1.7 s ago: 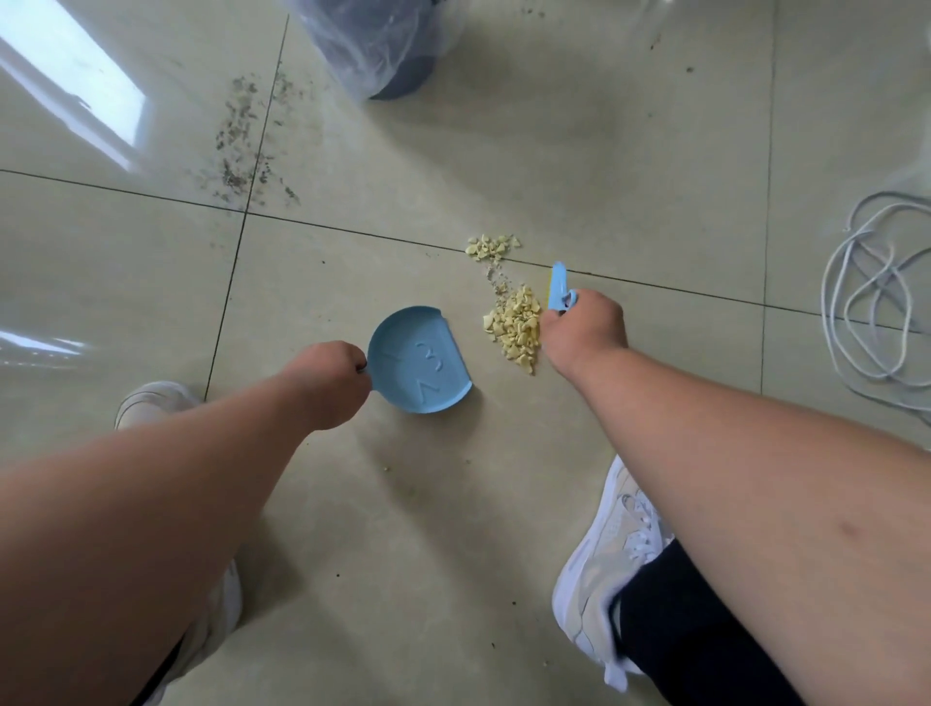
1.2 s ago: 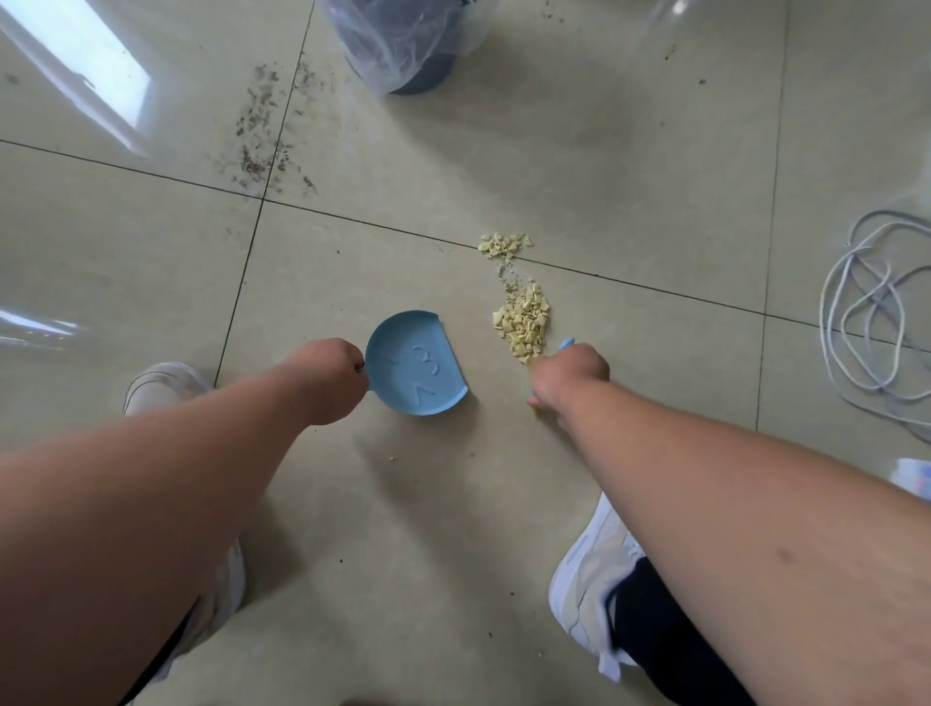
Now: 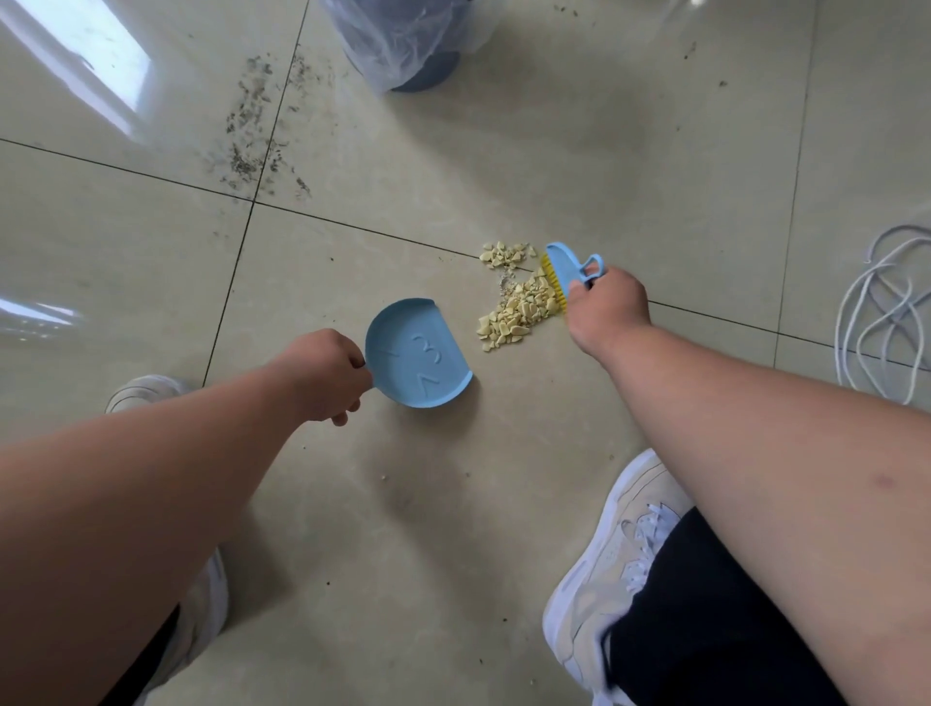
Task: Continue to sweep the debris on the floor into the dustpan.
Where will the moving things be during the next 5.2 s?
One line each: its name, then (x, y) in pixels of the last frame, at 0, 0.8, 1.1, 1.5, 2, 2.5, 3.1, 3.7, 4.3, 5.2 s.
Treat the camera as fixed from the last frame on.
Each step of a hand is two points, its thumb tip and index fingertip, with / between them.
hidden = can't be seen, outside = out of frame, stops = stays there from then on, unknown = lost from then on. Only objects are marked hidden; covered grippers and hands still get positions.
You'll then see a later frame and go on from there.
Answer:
blue dustpan: (417, 354) (414, 348) (411, 349) (395, 348) (413, 354) (441, 347) (425, 349) (398, 341) (411, 374) (399, 373)
small blue brush with yellow bristles: (564, 274) (530, 268) (534, 239) (488, 285) (593, 273) (518, 314) (482, 297) (432, 320) (575, 344) (554, 318)
pile of pale yellow debris: (521, 304) (514, 311) (512, 312) (499, 319) (519, 324) (493, 331) (428, 357) (404, 349) (415, 384) (401, 380)
left hand: (363, 378)/(357, 397) (357, 374)/(356, 392) (352, 374)/(351, 394) (332, 373)/(321, 393) (347, 375)/(341, 399) (378, 364)/(377, 386) (362, 368)/(351, 389) (335, 365)/(333, 391) (355, 386)/(340, 408) (337, 396)/(329, 420)
right hand: (581, 280)/(579, 286) (561, 276)/(549, 273) (551, 252)/(542, 251) (529, 299)/(496, 281) (620, 295)/(609, 277) (531, 345)/(527, 338) (510, 319)/(496, 303) (462, 341)/(447, 327) (593, 377)/(586, 373) (570, 350)/(564, 345)

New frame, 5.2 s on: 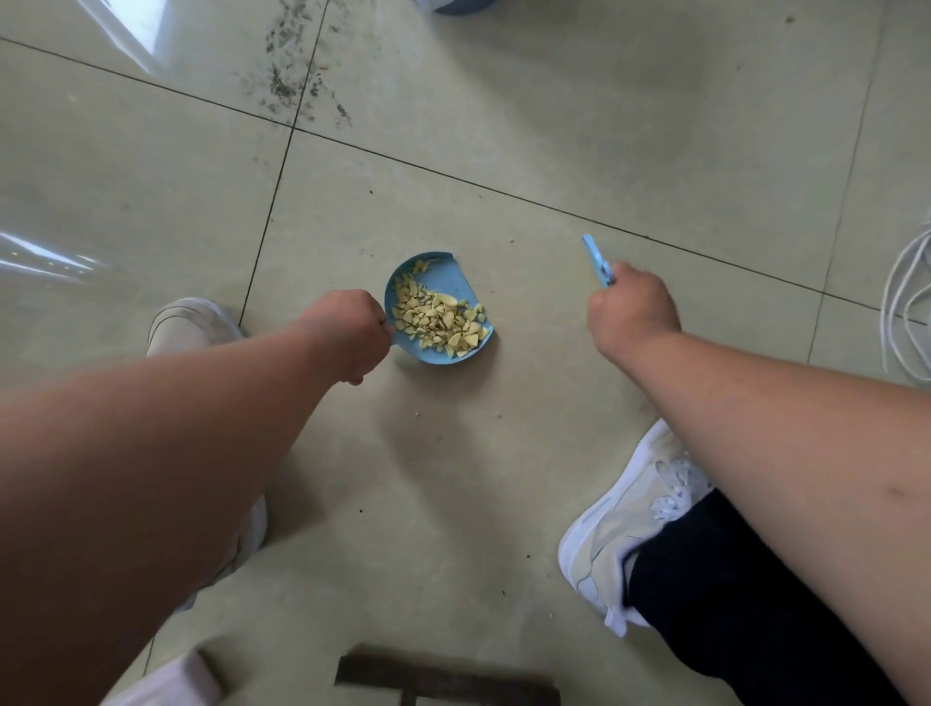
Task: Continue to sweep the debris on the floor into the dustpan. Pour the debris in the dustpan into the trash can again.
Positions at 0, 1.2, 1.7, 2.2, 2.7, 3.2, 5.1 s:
blue dustpan: (438, 309) (428, 287) (438, 273) (482, 205) outside outside outside
small blue brush with yellow bristles: (598, 261) (485, 267) (490, 241) (565, 148) outside outside outside
pile of pale yellow debris: (438, 317) (423, 296) (434, 283) (480, 214) outside outside outside
left hand: (376, 328)/(367, 351) (374, 303)/(363, 329) (384, 297)/(364, 321) (403, 229)/(400, 258) outside outside outside
right hand: (613, 294)/(606, 289) (499, 291)/(497, 275) (511, 257)/(523, 272) (597, 145)/(609, 179) outside outside outside

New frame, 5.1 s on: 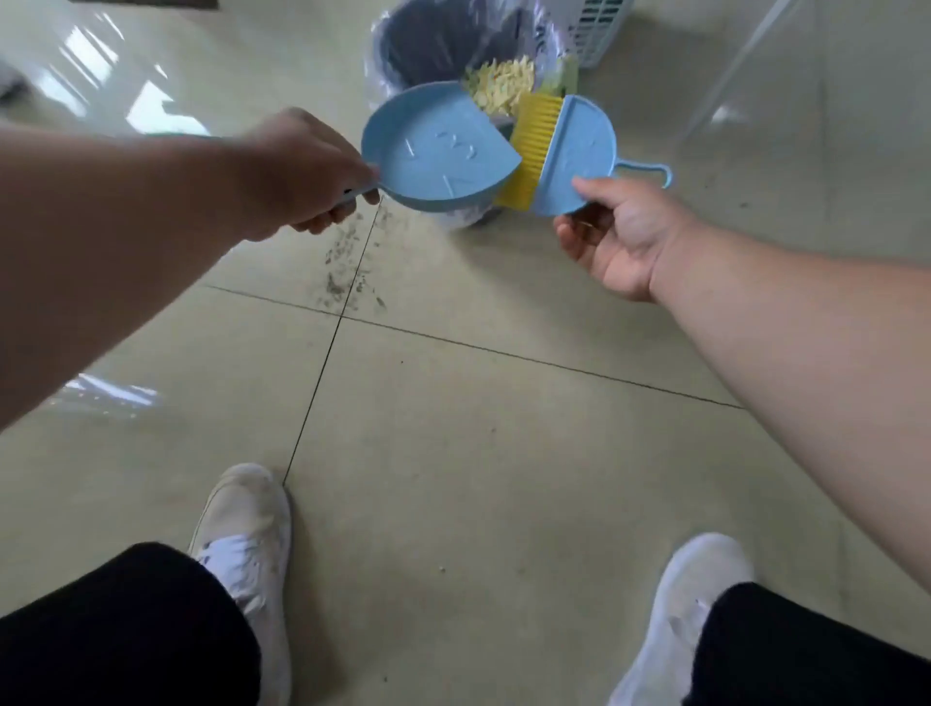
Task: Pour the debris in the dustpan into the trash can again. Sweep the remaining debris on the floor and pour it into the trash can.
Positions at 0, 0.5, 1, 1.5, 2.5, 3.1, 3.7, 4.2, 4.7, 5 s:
blue dustpan: (438, 148) (477, 395) (427, 444) (434, 422) (447, 420) (411, 393) (434, 437) (505, 450) (558, 457) (554, 435)
small blue brush with yellow bristles: (566, 154) (566, 383) (517, 452) (623, 367) (656, 358) (445, 376) (648, 397) (586, 398) (641, 450) (544, 447)
left hand: (371, 185)/(369, 204) (419, 414)/(410, 442) (372, 464)/(371, 478) (383, 443)/(377, 460) (394, 444)/(389, 464) (359, 430)/(365, 443) (374, 453)/(381, 453) (450, 457)/(455, 450) (500, 456)/(505, 457) (505, 463)/(503, 457)
right hand: (570, 190)/(569, 195) (569, 408)/(568, 410) (534, 466)/(530, 471) (638, 382)/(634, 387) (663, 386)/(660, 356) (468, 395)/(449, 372) (662, 431)/(649, 410) (606, 433)/(587, 395) (648, 485)/(644, 446) (553, 481)/(543, 465)

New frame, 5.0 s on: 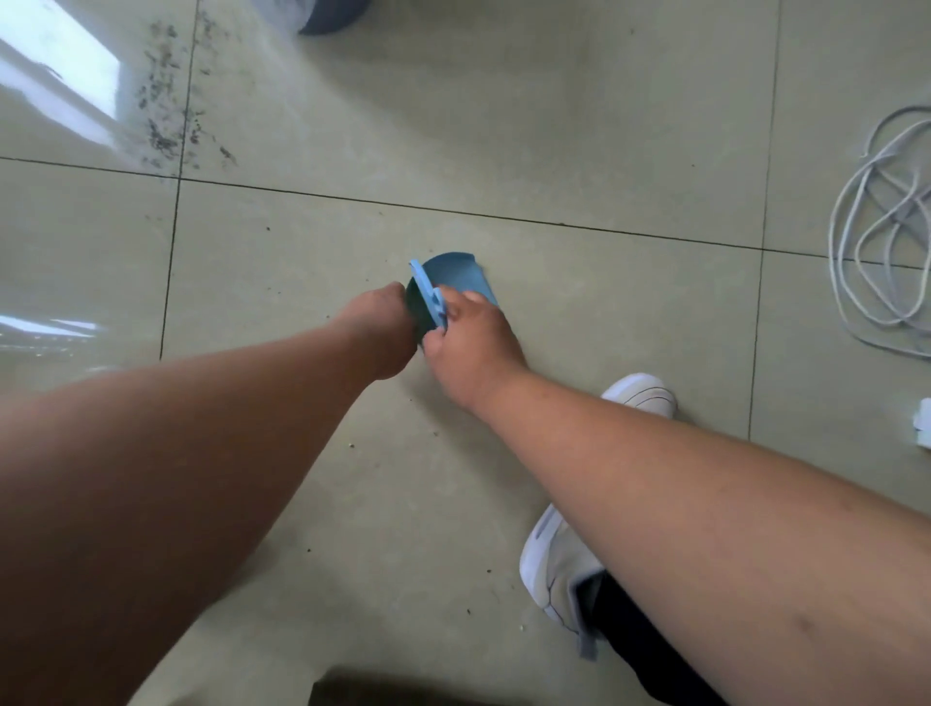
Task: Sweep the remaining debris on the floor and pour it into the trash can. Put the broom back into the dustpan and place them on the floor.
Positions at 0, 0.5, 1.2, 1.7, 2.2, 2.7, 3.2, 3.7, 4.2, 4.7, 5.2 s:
blue dustpan: (452, 287) (419, 172) outside outside outside outside outside outside hidden hidden outside
small blue brush with yellow bristles: (428, 296) (509, 97) outside outside outside outside outside outside hidden hidden outside
left hand: (399, 323)/(400, 319) (295, 175)/(315, 192) outside outside outside outside outside outside unknown
right hand: (441, 330)/(430, 316) (528, 105)/(523, 115) outside outside outside outside outside outside unknown

